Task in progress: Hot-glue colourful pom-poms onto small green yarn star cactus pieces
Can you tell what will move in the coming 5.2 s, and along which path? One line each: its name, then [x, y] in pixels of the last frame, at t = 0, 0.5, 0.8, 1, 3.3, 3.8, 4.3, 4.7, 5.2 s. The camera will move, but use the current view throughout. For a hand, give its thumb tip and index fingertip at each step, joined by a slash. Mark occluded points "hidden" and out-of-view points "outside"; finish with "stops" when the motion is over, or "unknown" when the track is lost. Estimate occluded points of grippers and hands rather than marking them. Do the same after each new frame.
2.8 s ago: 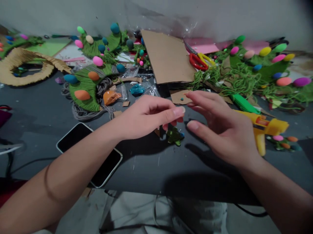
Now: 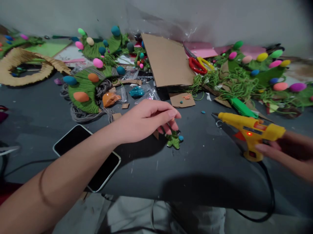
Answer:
yellow hot glue gun: hidden hidden [223, 124] [220, 129] hidden hidden [255, 129] [257, 123] [258, 123]
small orange ball: hidden hidden [169, 123] [170, 124] hidden [175, 132] [174, 132] stops
left hand: [180, 114]/[181, 122] [178, 116]/[176, 121] [172, 126]/[175, 123] [173, 127]/[176, 125] [174, 132]/[180, 132] [169, 139]/[179, 132] [169, 140]/[175, 134] [171, 137]/[178, 128] [149, 108]/[144, 97]

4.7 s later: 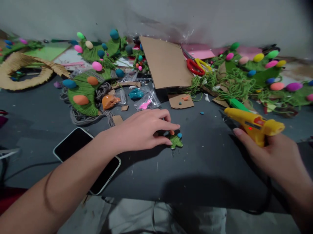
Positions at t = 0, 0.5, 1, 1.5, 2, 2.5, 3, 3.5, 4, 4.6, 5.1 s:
clear bag of pink clay: [146, 103] [147, 103] [155, 106] [172, 120] [175, 119] [175, 122] [175, 123] [153, 109] [151, 112] [151, 112] hidden
small pink clay ball: hidden hidden hidden hidden hidden hidden [189, 121] [192, 116] [189, 119] [185, 123] [182, 125]
left hand: [170, 139]/[177, 129] [148, 110]/[144, 99] [154, 112]/[155, 100] [168, 126]/[179, 114] [172, 125]/[178, 113] [178, 124]/[180, 120] [174, 121]/[172, 115] [153, 108]/[154, 102] [161, 111]/[169, 111] [172, 120]/[178, 116] [181, 130]/[184, 118]
right hand: [235, 134]/[257, 146] [238, 138]/[249, 136] unknown

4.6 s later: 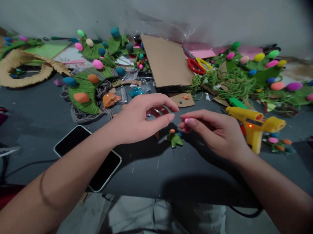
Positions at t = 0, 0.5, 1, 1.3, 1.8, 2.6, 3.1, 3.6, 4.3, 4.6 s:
small pink clay ball: [186, 121] [183, 123] [179, 125] [179, 125] [180, 125] [176, 120] [178, 123] [176, 121] [176, 121] hidden
left hand: [173, 118]/[179, 114] [183, 128]/[185, 117] [180, 125]/[181, 116] [182, 127]/[180, 117] [181, 123]/[179, 121] [179, 126]/[182, 121] [180, 125]/[177, 115] [180, 124]/[179, 117] [178, 123]/[178, 122] [181, 125]/[174, 124]
right hand: [186, 125]/[181, 120] [180, 130]/[176, 125] [180, 129]/[176, 124] [182, 129]/[178, 128] [182, 127]/[185, 130] [188, 124]/[184, 119] [183, 129]/[175, 124] [186, 126]/[184, 122] [194, 117]/[195, 117] [214, 106]/[210, 102]

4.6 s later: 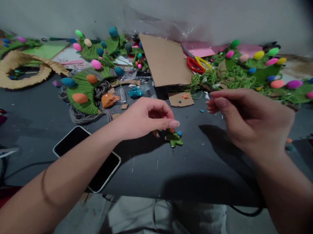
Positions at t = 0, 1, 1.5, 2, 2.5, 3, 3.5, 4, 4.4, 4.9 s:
small pink clay ball: hidden hidden [180, 121] [185, 120] [189, 120] [189, 122] [188, 124] [190, 122] [191, 120] [193, 118]
left hand: [180, 125]/[173, 123] [177, 114]/[177, 113] [183, 116]/[178, 107] [177, 104]/[175, 104] [176, 106]/[173, 103] [175, 106]/[174, 103] [176, 106]/[174, 104] [164, 84]/[178, 104] [151, 77]/[183, 102] [152, 77]/[182, 103]
right hand: [213, 105]/[209, 100] [193, 115]/[188, 111] [179, 123]/[174, 121] [191, 119]/[182, 115] [188, 124]/[185, 123] [190, 121]/[185, 120] [186, 126]/[185, 126] [191, 118]/[186, 118] [190, 119]/[187, 120] [188, 121]/[189, 121]

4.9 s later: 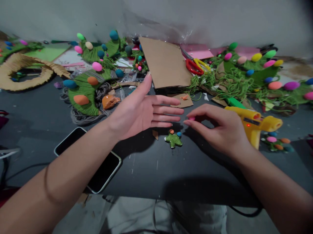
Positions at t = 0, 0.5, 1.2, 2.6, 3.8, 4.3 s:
yellow hot glue gun: [252, 122] [252, 122] [252, 122] [252, 122] hidden [249, 112]
small green yarn star: [173, 140] [173, 140] [173, 140] [171, 131] stops
small orange ball: [172, 131] [172, 131] [172, 131] [164, 126] hidden [164, 127]
small pink clay ball: [192, 119] [191, 118] [190, 117] [185, 122] hidden hidden
left hand: [152, 80]/[181, 104] [155, 81]/[181, 104] [154, 84]/[179, 105] [172, 141]/[171, 117] [178, 115]/[177, 111] [177, 116]/[173, 106]
right hand: [187, 122]/[188, 122] [191, 118]/[186, 115] [189, 120]/[186, 117] [184, 126]/[182, 120] unknown

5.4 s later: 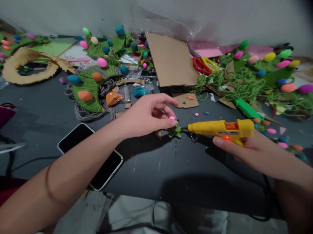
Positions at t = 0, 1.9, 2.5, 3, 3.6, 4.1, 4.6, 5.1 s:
yellow hot glue gun: [226, 132] [255, 126] stops
small green yarn star: [175, 132] [175, 132] [175, 132] [175, 131] [175, 131] [174, 127] [162, 115] [162, 110]
small orange ball: hidden hidden hidden [169, 125] [170, 125] [170, 121] [166, 114] [162, 106]
small pink clay ball: [172, 118] hidden [190, 122] [182, 128] [181, 129] [181, 125] [166, 112] [167, 110]
left hand: [178, 124]/[179, 108] [188, 119]/[189, 110] [186, 123]/[182, 109] [172, 137]/[167, 126] [172, 137]/[167, 127] [175, 134]/[169, 122] [161, 113]/[163, 113] [162, 114]/[161, 108]
right hand: [211, 144]/[206, 140] [223, 154]/[221, 129] [189, 129]/[186, 123] [185, 131]/[177, 126] [185, 131]/[181, 129] [189, 124]/[183, 123] [191, 123]/[186, 121] [189, 126]/[185, 123]

